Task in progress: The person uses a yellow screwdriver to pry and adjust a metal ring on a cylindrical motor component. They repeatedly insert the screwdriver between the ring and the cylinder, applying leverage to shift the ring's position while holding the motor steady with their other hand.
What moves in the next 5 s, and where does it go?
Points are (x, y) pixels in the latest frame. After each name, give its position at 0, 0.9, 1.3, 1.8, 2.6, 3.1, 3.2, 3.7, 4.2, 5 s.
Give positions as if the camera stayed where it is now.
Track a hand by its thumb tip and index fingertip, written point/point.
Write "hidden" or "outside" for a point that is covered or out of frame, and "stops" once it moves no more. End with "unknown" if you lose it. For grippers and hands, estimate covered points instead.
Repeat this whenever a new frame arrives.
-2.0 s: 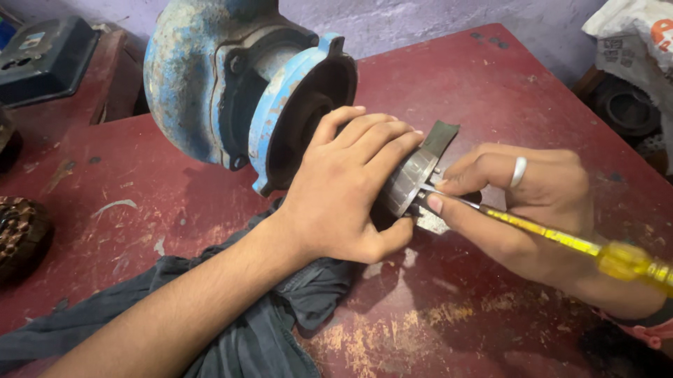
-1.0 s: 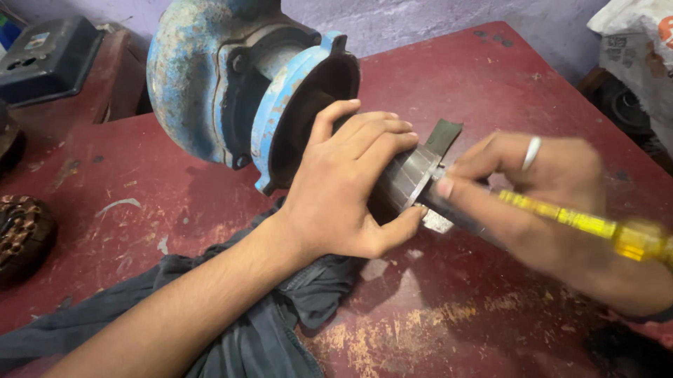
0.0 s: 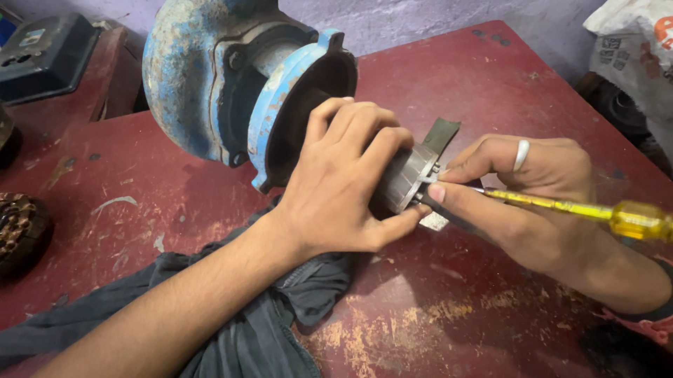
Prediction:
yellow screwdriver: (578, 209) (584, 25) (454, 118) (458, 144) (448, 140) stops
dark grey cloth: (254, 318) (254, 318) (232, 333) outside (278, 332) (279, 329) (281, 327) (290, 329) (280, 326) (283, 324)
left hand: (421, 210)/(403, 139) (381, 188)/(350, 185) (336, 243)/(330, 234) (435, 150)/(402, 150) (398, 221)/(395, 210) (405, 198)/(412, 176) (395, 193)/(402, 145) (391, 207)/(410, 146) (398, 205)/(419, 141) (409, 188)/(420, 138)
right hand: (440, 194)/(444, 191) (546, 88)/(541, 81) (465, 131)/(479, 144) (463, 151)/(486, 155) (446, 190)/(451, 184) (464, 192)/(480, 194) (471, 180)/(476, 186) (445, 172)/(445, 160) (441, 179)/(434, 166) (435, 160)/(431, 158)

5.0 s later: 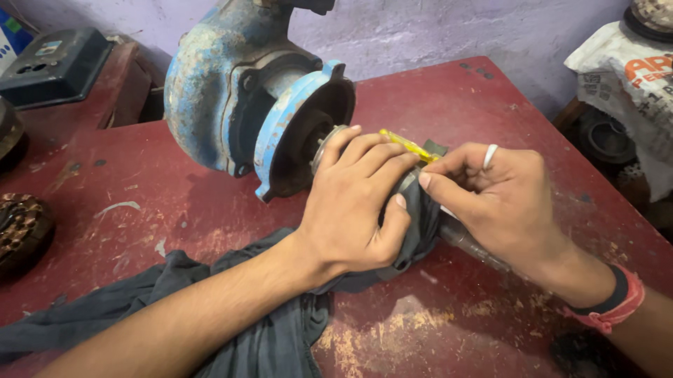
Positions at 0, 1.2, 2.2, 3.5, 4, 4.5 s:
dark grey cloth: (284, 320) (285, 300) (278, 308) stops
cylindrical metal rotor with shaft: (405, 183) (398, 186) (395, 190) (397, 195) stops
left hand: (401, 203)/(411, 158) (386, 226)/(420, 153) (365, 225)/(409, 151) (387, 233)/(413, 146) (376, 237)/(416, 143) (386, 234)/(419, 141)
right hand: (425, 179)/(421, 176) (426, 176)/(423, 174) (414, 203)/(416, 195) (417, 196)/(418, 189) (421, 191)/(419, 182) (426, 180)/(422, 173)

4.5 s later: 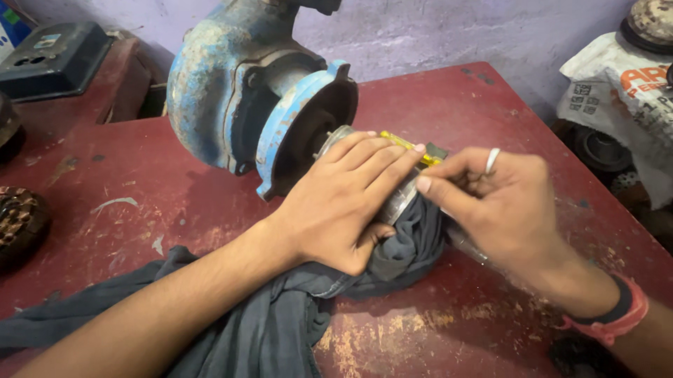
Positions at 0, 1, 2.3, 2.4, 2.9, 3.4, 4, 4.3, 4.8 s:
dark grey cloth: (282, 305) (281, 310) (283, 304) (284, 303) (284, 304) (287, 304) (287, 299) (290, 302) (292, 326)
cylindrical metal rotor with shaft: (400, 197) (399, 198) (393, 201) (394, 204) (392, 203) (394, 206) (401, 196) (402, 198) (386, 184)
left hand: (385, 236)/(419, 146) (397, 234)/(409, 164) (385, 235)/(420, 163) (382, 238)/(417, 159) (383, 234)/(411, 166) (376, 220)/(411, 178) (388, 222)/(410, 169) (393, 235)/(415, 162) (425, 318)/(429, 280)
right hand: (425, 183)/(421, 177) (431, 207)/(429, 196) (417, 198)/(415, 192) (419, 198)/(417, 191) (422, 196)/(420, 188) (418, 199)/(415, 192) (389, 262)/(416, 262) (479, 146)/(492, 143) (485, 192)/(489, 189)

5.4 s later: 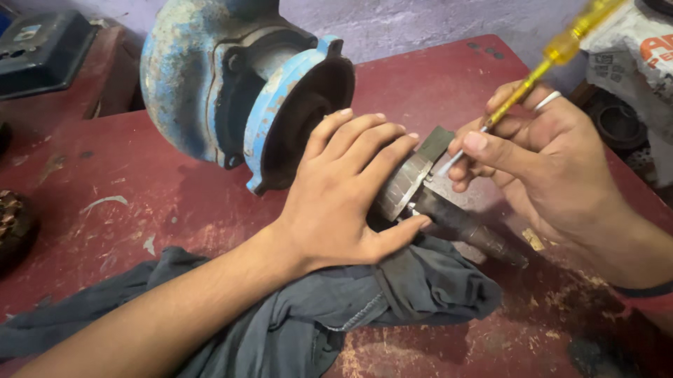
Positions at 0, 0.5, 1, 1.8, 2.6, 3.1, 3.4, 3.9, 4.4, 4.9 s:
yellow screwdriver: (538, 71) (544, 84) (531, 85) (530, 88) (531, 93) (534, 89) (531, 91) (534, 90) (523, 97) (526, 99)
right hand: (483, 137)/(490, 105) (469, 135)/(480, 117) (459, 143)/(470, 120) (457, 146)/(474, 124) (462, 144)/(477, 122) (462, 143)/(479, 122) (462, 144)/(482, 121) (464, 144)/(481, 123) (451, 153)/(472, 131) (449, 152)/(474, 128)

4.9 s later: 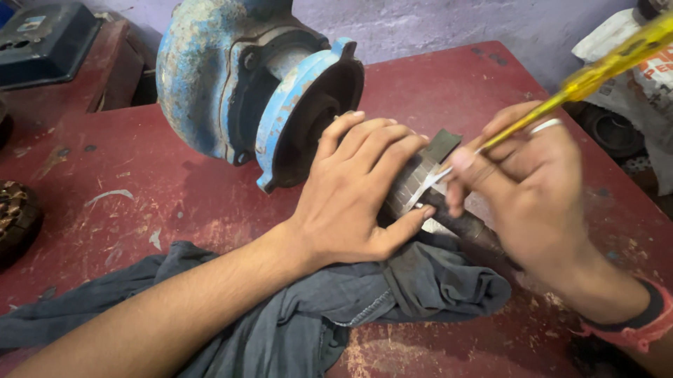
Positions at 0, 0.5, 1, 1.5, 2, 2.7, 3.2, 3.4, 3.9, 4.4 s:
left hand: (426, 215)/(418, 138) (426, 213)/(406, 158) (432, 209)/(416, 157) (431, 209)/(417, 155) (428, 216)/(419, 151) (425, 213)/(413, 162) (428, 208)/(417, 158) (427, 208)/(417, 159) (429, 209)/(418, 159) (408, 231)/(427, 141)

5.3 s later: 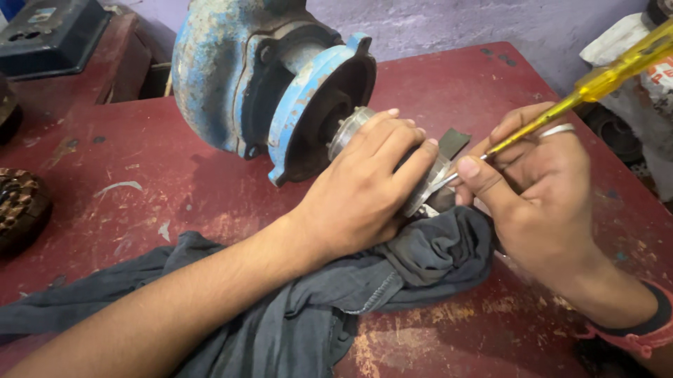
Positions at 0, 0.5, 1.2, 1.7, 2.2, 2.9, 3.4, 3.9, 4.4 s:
yellow screwdriver: (576, 98) (586, 93) (572, 96) (575, 98) (587, 94) (575, 110) (572, 112) (578, 105) (594, 100)
left hand: (404, 194)/(433, 142) (398, 214)/(432, 146) (404, 219)/(432, 143) stops
right hand: (473, 151)/(500, 129) (476, 149)/(502, 129) (471, 153)/(497, 132) (467, 154)/(494, 135) (467, 156)/(492, 140) (463, 160)/(494, 139) (464, 158)/(494, 135) (460, 165)/(496, 142) (467, 158)/(499, 139)

